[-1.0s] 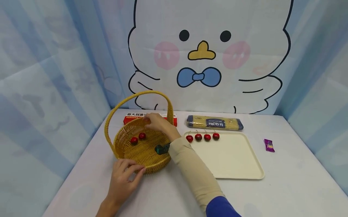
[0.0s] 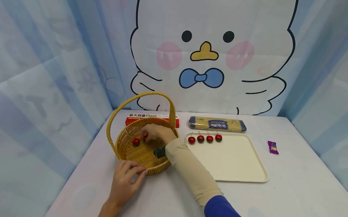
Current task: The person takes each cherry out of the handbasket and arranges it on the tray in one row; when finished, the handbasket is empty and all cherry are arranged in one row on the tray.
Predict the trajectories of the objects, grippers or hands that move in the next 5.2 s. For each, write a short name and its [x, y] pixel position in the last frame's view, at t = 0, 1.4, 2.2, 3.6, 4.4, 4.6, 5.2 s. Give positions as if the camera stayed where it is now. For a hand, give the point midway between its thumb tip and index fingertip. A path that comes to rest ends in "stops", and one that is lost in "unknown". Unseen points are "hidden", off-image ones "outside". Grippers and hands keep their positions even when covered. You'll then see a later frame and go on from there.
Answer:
red cherry: [146, 137] [170, 129] [200, 135] [228, 138] stops
right hand: [145, 139] [168, 127] [198, 137] [226, 137] [225, 136] [225, 135] [219, 127]

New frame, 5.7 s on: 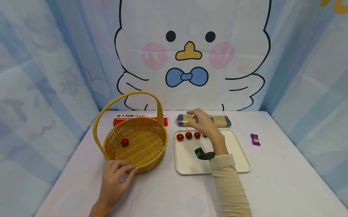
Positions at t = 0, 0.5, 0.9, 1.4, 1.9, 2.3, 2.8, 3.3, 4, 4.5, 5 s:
red cherry: [125, 142] [125, 142] [125, 142] [125, 142] [125, 142] [124, 141] [124, 138] [132, 134] [156, 129] [179, 130] [194, 130]
right hand: [188, 118] [169, 118] [153, 119] [136, 122] [124, 133] [125, 143] [126, 141] [133, 137] [157, 131] [178, 133] [193, 132]

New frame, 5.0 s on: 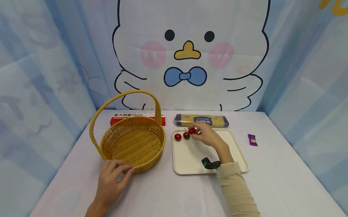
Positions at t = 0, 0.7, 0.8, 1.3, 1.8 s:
red cherry: [192, 130] [212, 129] [214, 129] [218, 132] [220, 133]
right hand: [191, 132] [212, 128] [214, 128] [217, 131] [218, 131]

